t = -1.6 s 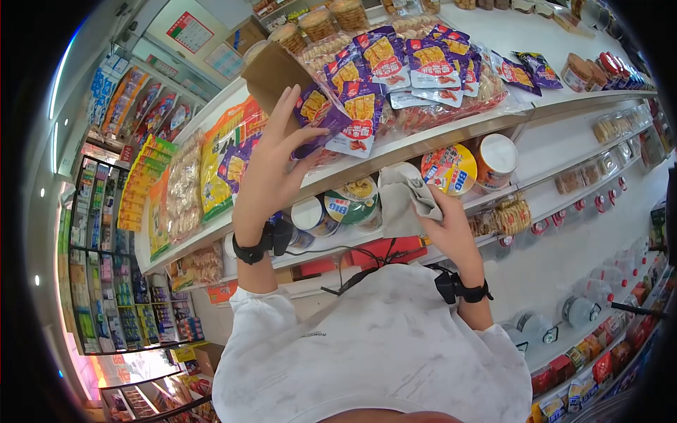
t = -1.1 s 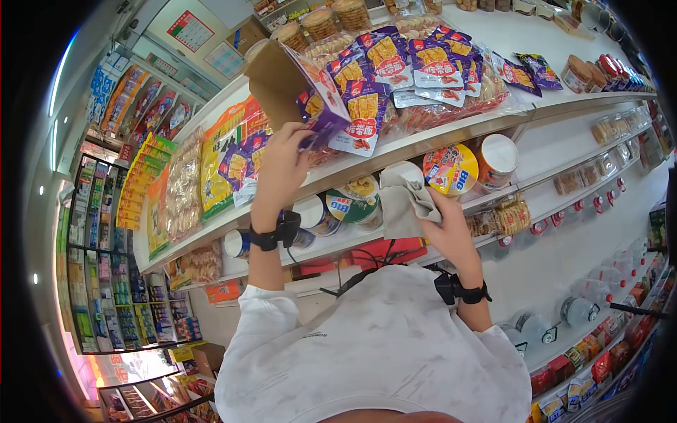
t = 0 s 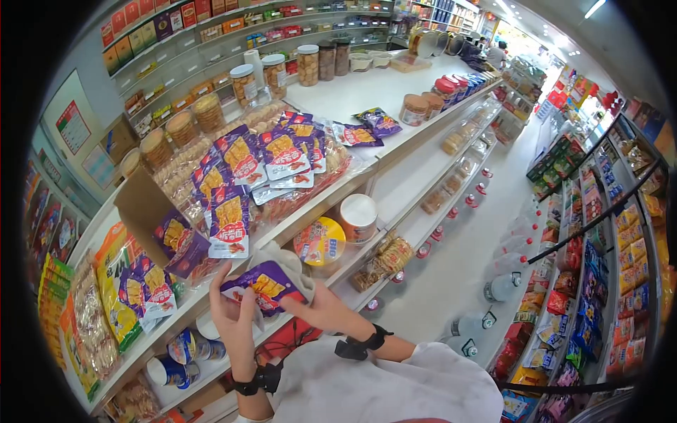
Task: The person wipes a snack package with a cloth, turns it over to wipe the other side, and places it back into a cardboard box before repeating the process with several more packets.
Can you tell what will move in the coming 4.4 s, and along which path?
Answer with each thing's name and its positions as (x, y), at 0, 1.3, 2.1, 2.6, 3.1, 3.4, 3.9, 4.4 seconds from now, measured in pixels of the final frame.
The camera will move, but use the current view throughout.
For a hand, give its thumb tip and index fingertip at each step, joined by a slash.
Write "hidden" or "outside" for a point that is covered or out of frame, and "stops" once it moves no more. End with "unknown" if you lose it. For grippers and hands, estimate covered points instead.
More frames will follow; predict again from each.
grey cleaning cloth: (284, 264) (261, 271) (215, 285) (250, 275) (290, 266) (304, 273) (334, 250) (319, 261)
purple snack packet: (264, 289) (271, 316) (220, 297) (217, 294) (252, 299) (270, 291) (304, 253) (285, 255)
left hand: (250, 292)/(228, 266) (271, 313)/(266, 290) (204, 306)/(215, 275) (192, 313)/(206, 287) (248, 314)/(237, 288) (261, 314)/(274, 288) (264, 297)/(276, 277) (262, 296)/(255, 266)
right hand: (285, 295)/(276, 277) (262, 283)/(262, 252) (229, 315)/(210, 281) (245, 277)/(244, 264) (280, 264)/(276, 260) (291, 270)/(284, 255) (314, 250)/(310, 244) (295, 273)/(289, 252)

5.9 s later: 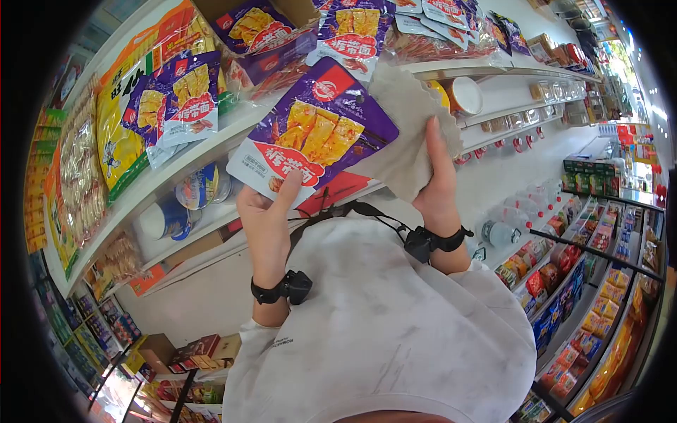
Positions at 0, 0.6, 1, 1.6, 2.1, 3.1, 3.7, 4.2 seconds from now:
grey cleaning cloth: (407, 132) (439, 123) (457, 95) (428, 2) (440, 46) (407, 99) (419, 85) (404, 59)
purple snack packet: (313, 135) (367, 110) (370, 107) (326, 4) stops
purple snack packet: (252, 29) (252, 29) (252, 29) (252, 29) (268, 17) (354, 32) (331, 111) (373, 120)
left hand: (296, 174)/(287, 161) (331, 179)/(325, 161) (390, 130)/(370, 103) (361, 25)/outside (270, 29)/outside (360, 39)/outside (307, 107)/(314, 87) (374, 137)/(368, 96)
right hand: (433, 123)/(400, 100) (394, 115)/(393, 98) (421, 108)/(417, 92) (427, 2)/(415, 1) (446, 47)/(433, 38) (431, 98)/(416, 77) (398, 84)/(396, 71) (402, 59)/(379, 30)

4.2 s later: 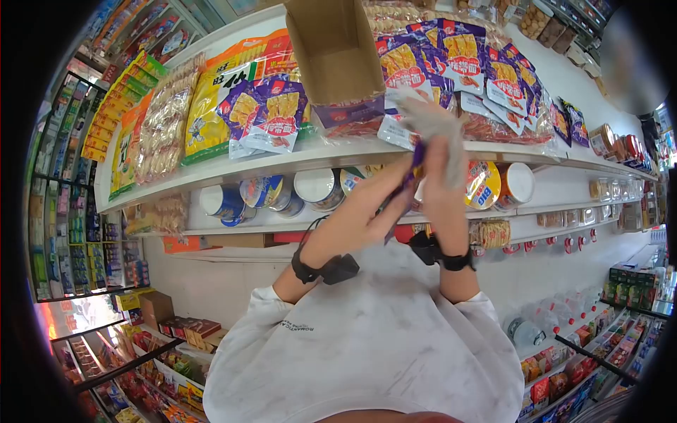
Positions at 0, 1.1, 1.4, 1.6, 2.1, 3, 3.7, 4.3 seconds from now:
grey cleaning cloth: (437, 135) (351, 124) (393, 128) (387, 148) (385, 157) (355, 167) (354, 191) (361, 193)
purple snack packet: (408, 182) (366, 151) (354, 142) (345, 147) (339, 155) (313, 143) (281, 174) (299, 167)
left hand: (402, 194)/(407, 160) (336, 160)/(345, 122) (339, 153)/(351, 125) (334, 149)/(335, 120) (309, 132)/(330, 126) (302, 177)/(333, 143) (248, 207)/(284, 165) (259, 168)/(313, 127)
right hand: (432, 135)/(424, 107) (355, 149)/(353, 98) (381, 140)/(385, 100) (382, 152)/(380, 127) (379, 168)/(374, 149) (344, 202)/(362, 143) (363, 210)/(360, 171) (369, 225)/(364, 181)

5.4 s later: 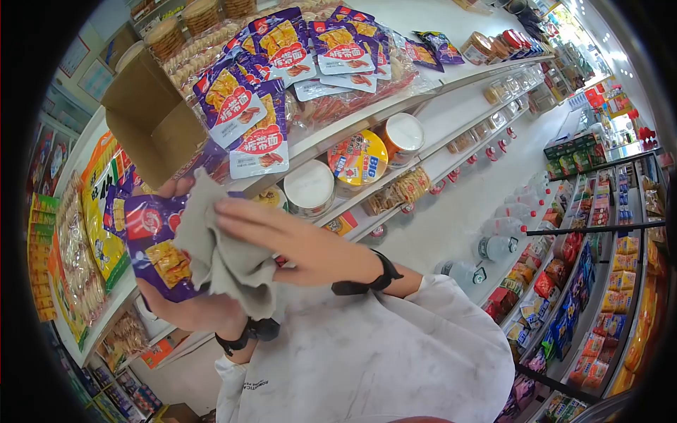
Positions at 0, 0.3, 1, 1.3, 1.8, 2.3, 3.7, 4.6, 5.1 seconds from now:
grey cleaning cloth: (227, 249) (281, 219) (324, 207) (324, 187) (447, 106) (537, 131) (393, 64) (393, 74) (393, 74)
purple snack packet: (169, 252) (231, 251) (236, 199) (196, 183) (190, 203) (201, 211) (178, 225) (188, 229) (205, 220)
purple snack packet: (422, 55) (422, 55) (422, 55) (422, 55) (422, 55) hidden hidden (422, 20) (294, 86)
left hand: (132, 274)/(156, 193) (252, 286)/(186, 185) (256, 245)/(211, 209) (210, 230)/(191, 213) (202, 256)/(172, 236) (181, 258)/(175, 229) (171, 266)/(159, 233) (177, 262)/(166, 224) (185, 251)/(184, 207)
right hand: (270, 276)/(223, 221) (289, 266)/(258, 208) (286, 242)/(281, 225) (331, 201)/(340, 158) (471, 119)/(485, 107) (561, 139)/(573, 133) (407, 41)/(410, 49) (419, 24)/(427, 16) (328, 62)/(341, 9)

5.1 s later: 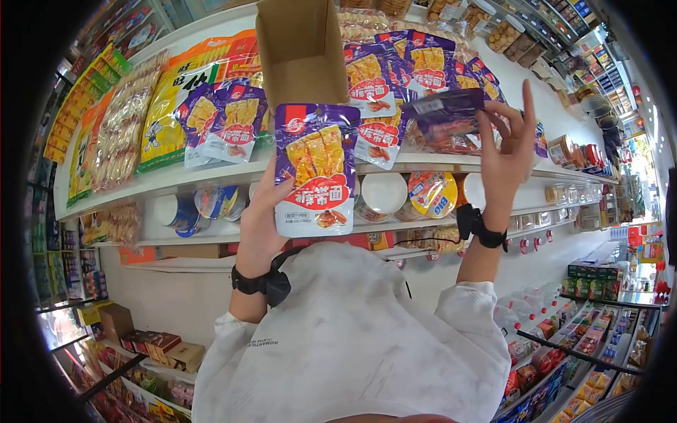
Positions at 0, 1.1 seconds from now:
purple snack packet: (446, 112) (316, 168)
left hand: (285, 183)/(294, 145) (296, 176)/(292, 150)
right hand: (484, 114)/(515, 84) (368, 206)/(356, 183)

